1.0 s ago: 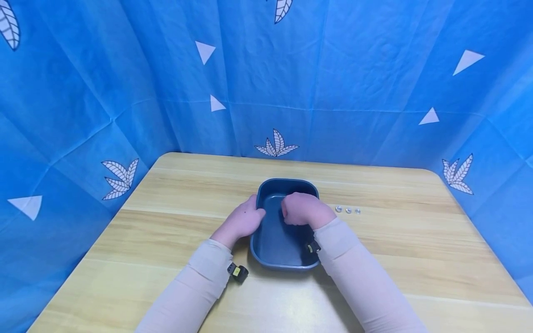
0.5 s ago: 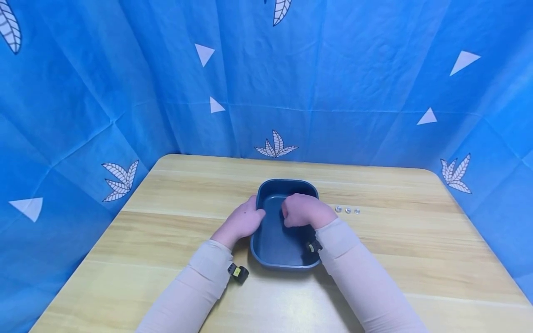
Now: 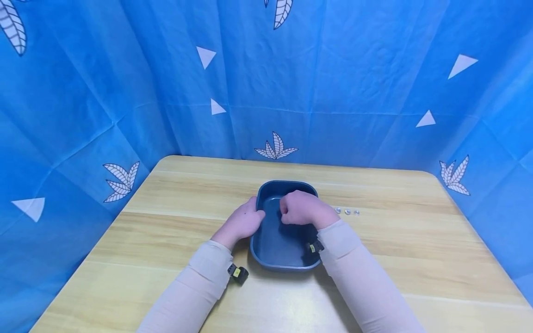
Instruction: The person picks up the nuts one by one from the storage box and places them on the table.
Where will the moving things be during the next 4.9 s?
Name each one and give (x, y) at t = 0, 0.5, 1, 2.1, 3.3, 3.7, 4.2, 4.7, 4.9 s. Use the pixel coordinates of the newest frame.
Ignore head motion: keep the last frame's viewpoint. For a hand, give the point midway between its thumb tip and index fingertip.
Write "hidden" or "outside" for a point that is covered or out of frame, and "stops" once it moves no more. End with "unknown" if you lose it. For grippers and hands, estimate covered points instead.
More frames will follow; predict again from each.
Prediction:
small silver hex nut: (285, 213) (286, 208) (292, 202) (319, 198) (339, 209) (337, 217) stops
right hand: (283, 218) (282, 211) (288, 206) (318, 201) (339, 212) (338, 219) (337, 219) (338, 217) (337, 213)

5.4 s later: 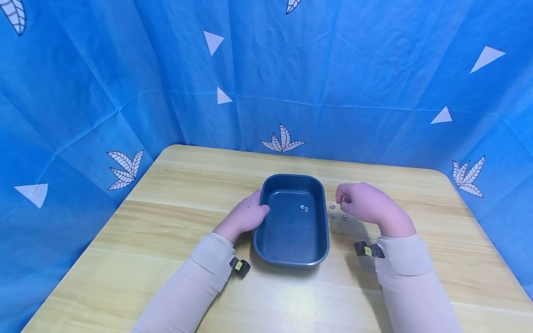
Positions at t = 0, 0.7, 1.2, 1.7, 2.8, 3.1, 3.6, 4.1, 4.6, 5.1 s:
small silver hex nut: (302, 207) (302, 207) (302, 207) hidden hidden hidden hidden hidden (289, 202) (299, 198)
right hand: (339, 204) (323, 197) (305, 200) (294, 204) (290, 208) (289, 212) (289, 211) (285, 209) (289, 204) (296, 202)

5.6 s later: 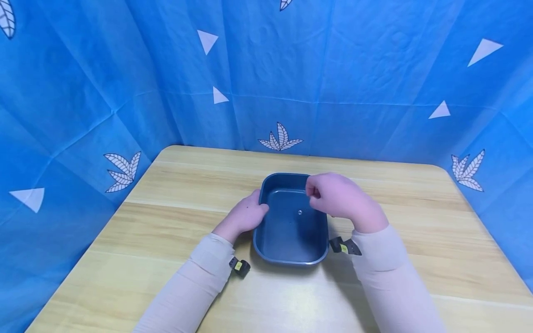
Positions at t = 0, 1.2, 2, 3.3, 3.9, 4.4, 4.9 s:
small silver hex nut: (314, 196) (355, 205) hidden (355, 217) stops
right hand: (309, 199) (355, 208) (355, 210) (350, 204) (331, 198) (312, 195) (299, 195)

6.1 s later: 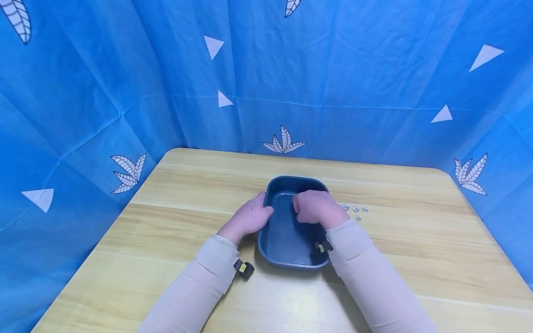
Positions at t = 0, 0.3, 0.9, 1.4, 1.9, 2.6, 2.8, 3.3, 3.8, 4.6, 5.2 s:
small silver hex nut: hidden hidden hidden hidden (297, 200) (314, 185) (326, 187) (350, 193) (362, 199) (369, 210) hidden
right hand: (298, 214) (298, 217) (299, 215) (297, 215) (291, 204) (307, 187) (320, 189) (346, 195) (359, 201) (366, 212) (366, 216)

